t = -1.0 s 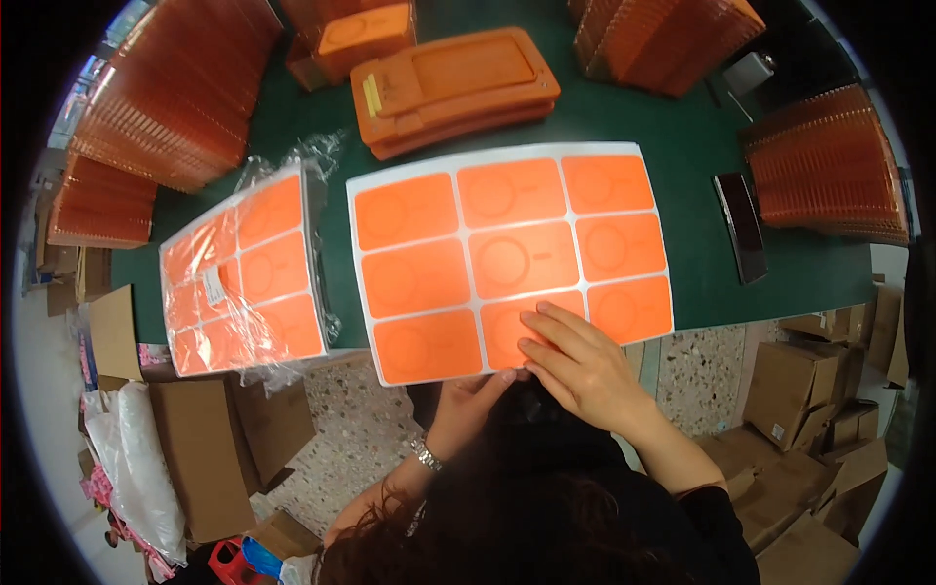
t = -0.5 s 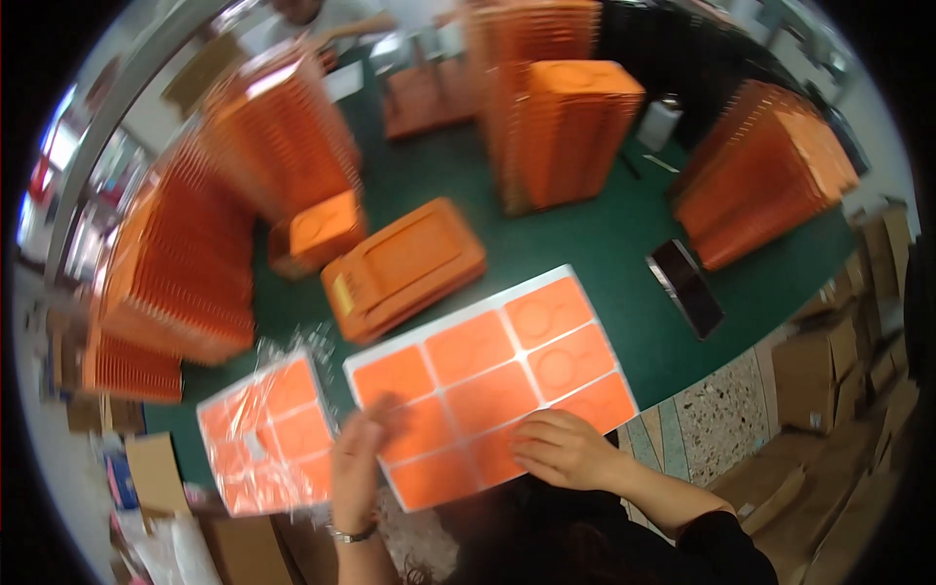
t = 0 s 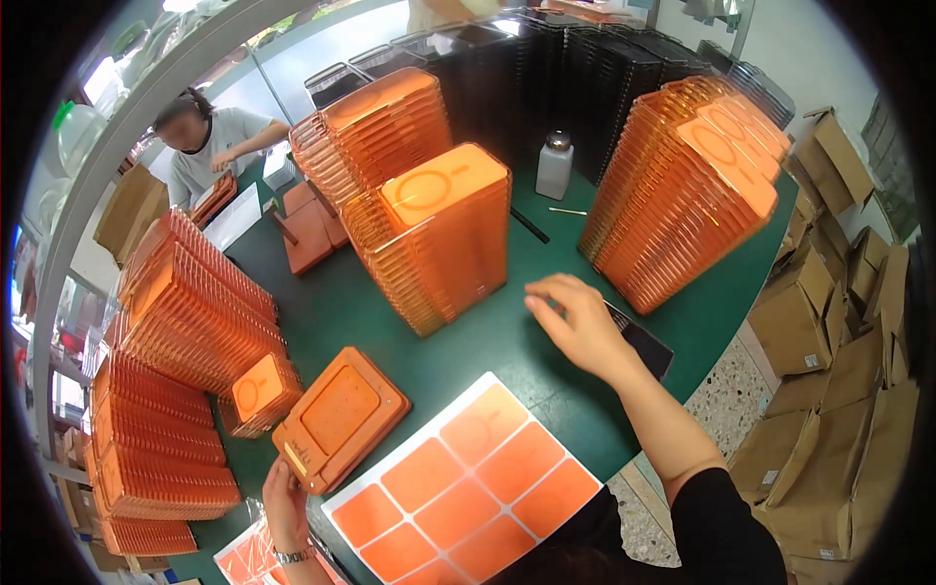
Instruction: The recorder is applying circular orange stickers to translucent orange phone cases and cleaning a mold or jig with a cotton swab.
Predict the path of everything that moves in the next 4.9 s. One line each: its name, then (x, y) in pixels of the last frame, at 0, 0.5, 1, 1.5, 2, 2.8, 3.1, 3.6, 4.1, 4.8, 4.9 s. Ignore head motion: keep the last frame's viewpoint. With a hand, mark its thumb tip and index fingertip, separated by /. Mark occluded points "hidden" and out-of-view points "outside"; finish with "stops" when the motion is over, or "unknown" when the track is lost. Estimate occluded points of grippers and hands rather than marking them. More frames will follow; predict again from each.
orange plastic jig: (342, 418) (343, 419) (338, 442) (347, 451) (330, 452) (477, 510) (490, 522) (487, 521) (473, 523) (454, 504) (423, 499)
white cotton swab: (567, 211) (569, 238) (570, 272) (570, 312) (539, 336) (580, 443) (593, 446) (578, 459) (566, 462) (555, 434) (518, 361)
left hand: (280, 460)/(289, 445) (275, 460)/(285, 444) (286, 484)/(281, 461) (301, 514)/(285, 488) (289, 505)/(278, 481) (362, 553)/(381, 530) (367, 568)/(381, 538) (382, 574)/(394, 546) (375, 572)/(387, 547) (343, 535)/(361, 511) (323, 522)/(335, 499)
right hand: (536, 306)/(537, 293) (551, 210)/(553, 207) (553, 189)/(559, 183) (569, 322)/(565, 317) (542, 346)/(537, 342) (585, 439)/(573, 451) (599, 445)/(585, 455) (580, 459)/(572, 466) (568, 462)/(564, 469) (565, 417)/(557, 428) (527, 366)/(528, 376)

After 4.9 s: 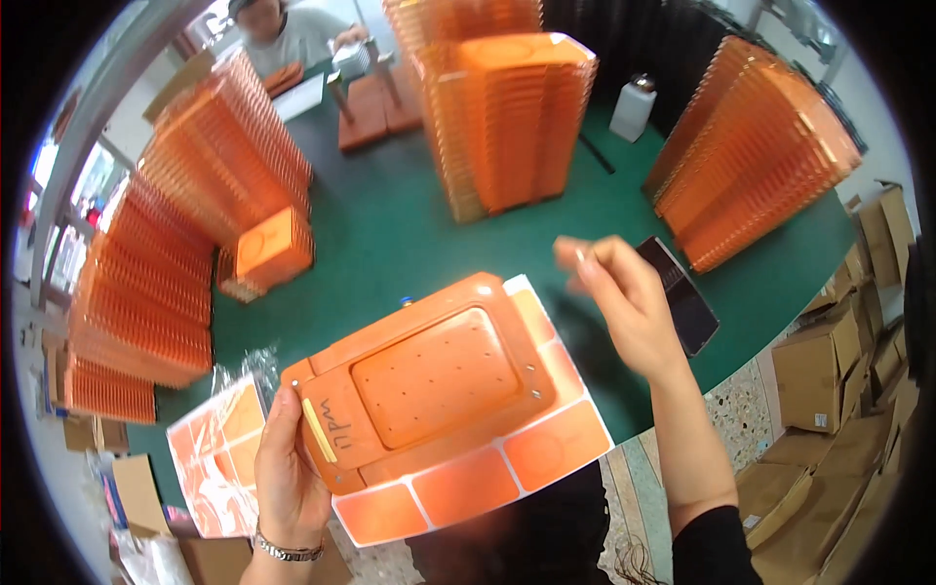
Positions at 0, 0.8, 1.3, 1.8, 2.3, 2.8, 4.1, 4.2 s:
orange plastic jig: (417, 383) (364, 293) (376, 295) (361, 302) (339, 300) (321, 301) (343, 305) (344, 307)
white cotton swab: (581, 256) (636, 181) stops
white cotton swab: hidden hidden hidden hidden hidden (347, 301) (455, 316) (455, 323)
left hand: (284, 390)/(310, 368) (281, 306)/(290, 283) (303, 305)/(311, 291) (297, 315)/(301, 295) (275, 302)/(286, 280) (262, 292)/(278, 271) (265, 318)/(276, 289) (265, 322)/(277, 291)
right hand: (589, 265)/(585, 283) (622, 110)/(636, 107) unknown

